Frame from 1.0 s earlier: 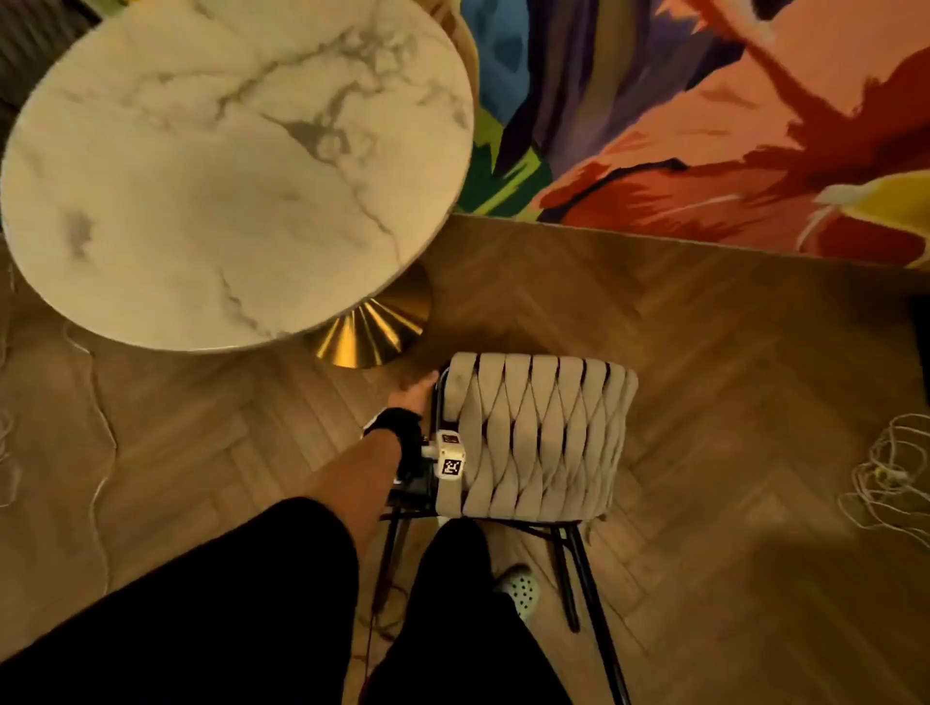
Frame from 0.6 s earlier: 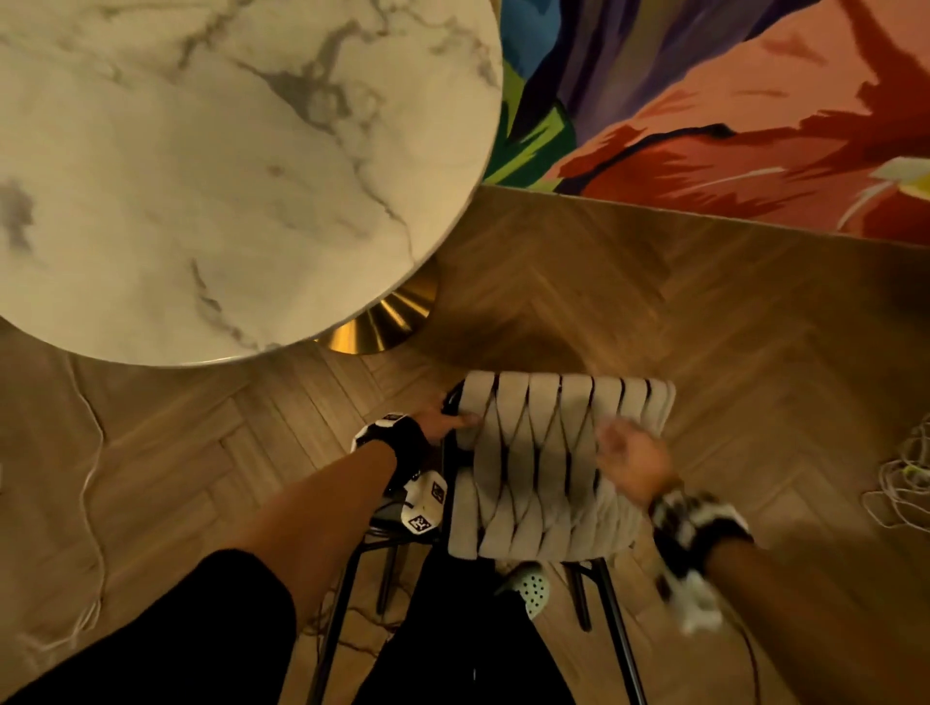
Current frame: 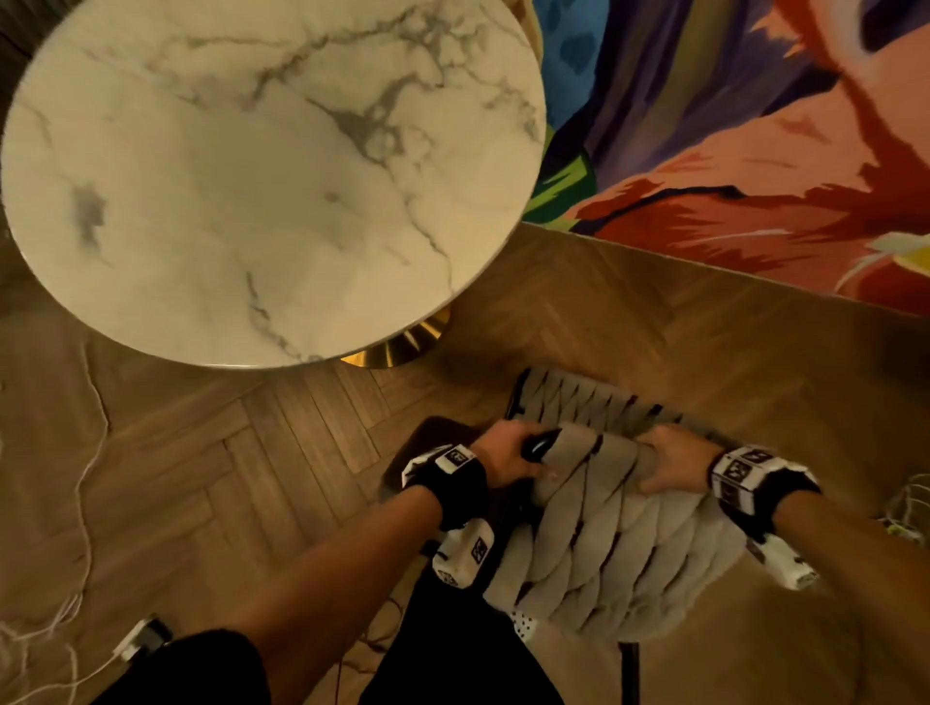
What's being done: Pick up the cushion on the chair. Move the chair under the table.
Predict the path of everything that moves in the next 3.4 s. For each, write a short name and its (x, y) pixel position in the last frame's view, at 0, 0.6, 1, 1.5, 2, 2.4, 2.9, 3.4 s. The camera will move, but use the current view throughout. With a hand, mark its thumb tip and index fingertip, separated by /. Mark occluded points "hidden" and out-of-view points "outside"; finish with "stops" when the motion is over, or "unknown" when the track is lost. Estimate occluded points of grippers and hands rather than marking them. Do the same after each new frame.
woven-back chair with gray seat cushion: (581, 509) (743, 455) (708, 532) (716, 560) (698, 477) (682, 380) (683, 294) (679, 261)
left hand: (552, 478)/(553, 448) (509, 554)/(515, 546) (392, 683)/(412, 701) (429, 679)/(442, 696) (346, 658)/(355, 676) (322, 565)/(339, 567) (346, 507)/(353, 520) (459, 373)/(475, 379)
right hand: (624, 501)/(626, 475) (714, 625)/(704, 579) outside/(621, 701) outside (777, 677)/(736, 655) (763, 528)/(725, 528) (758, 413)/(741, 413) (842, 290)/(829, 311)

